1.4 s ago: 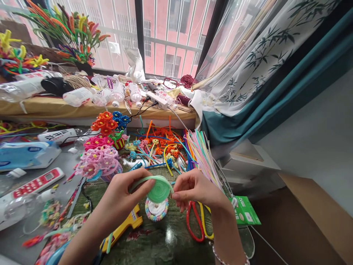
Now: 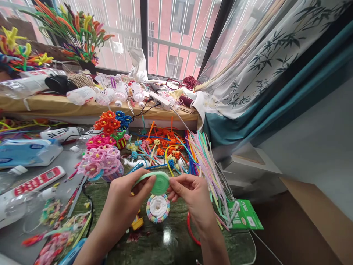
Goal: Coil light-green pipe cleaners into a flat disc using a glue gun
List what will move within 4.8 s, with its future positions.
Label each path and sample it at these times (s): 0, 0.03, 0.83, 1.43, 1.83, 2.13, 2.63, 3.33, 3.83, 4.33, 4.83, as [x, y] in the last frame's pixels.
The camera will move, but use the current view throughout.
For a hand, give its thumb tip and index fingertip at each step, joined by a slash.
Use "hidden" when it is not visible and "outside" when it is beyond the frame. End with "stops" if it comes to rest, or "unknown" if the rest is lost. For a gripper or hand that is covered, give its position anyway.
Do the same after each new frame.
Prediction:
light-green pipe cleaner coil: [160, 183] [160, 183] [161, 188] [163, 181] [167, 179] [167, 178] [167, 174] [171, 187] [171, 185] [173, 184] [172, 180]
left hand: [155, 180]/[148, 191] [155, 180]/[149, 191] [155, 174]/[154, 180] [158, 175]/[159, 179] [159, 177]/[162, 178] [161, 179]/[161, 178] [166, 184]/[165, 188] [170, 190]/[162, 203] [170, 190]/[162, 202] [169, 186]/[162, 197] [166, 192]/[162, 201]
right hand: [168, 178]/[168, 184] [168, 178]/[169, 184] [168, 179]/[170, 187] [172, 178]/[171, 186] [178, 176]/[175, 183] [176, 175]/[174, 182] [176, 178]/[174, 184] [172, 205]/[178, 198] [173, 199]/[174, 192] [176, 191]/[178, 194] [172, 190]/[172, 191]

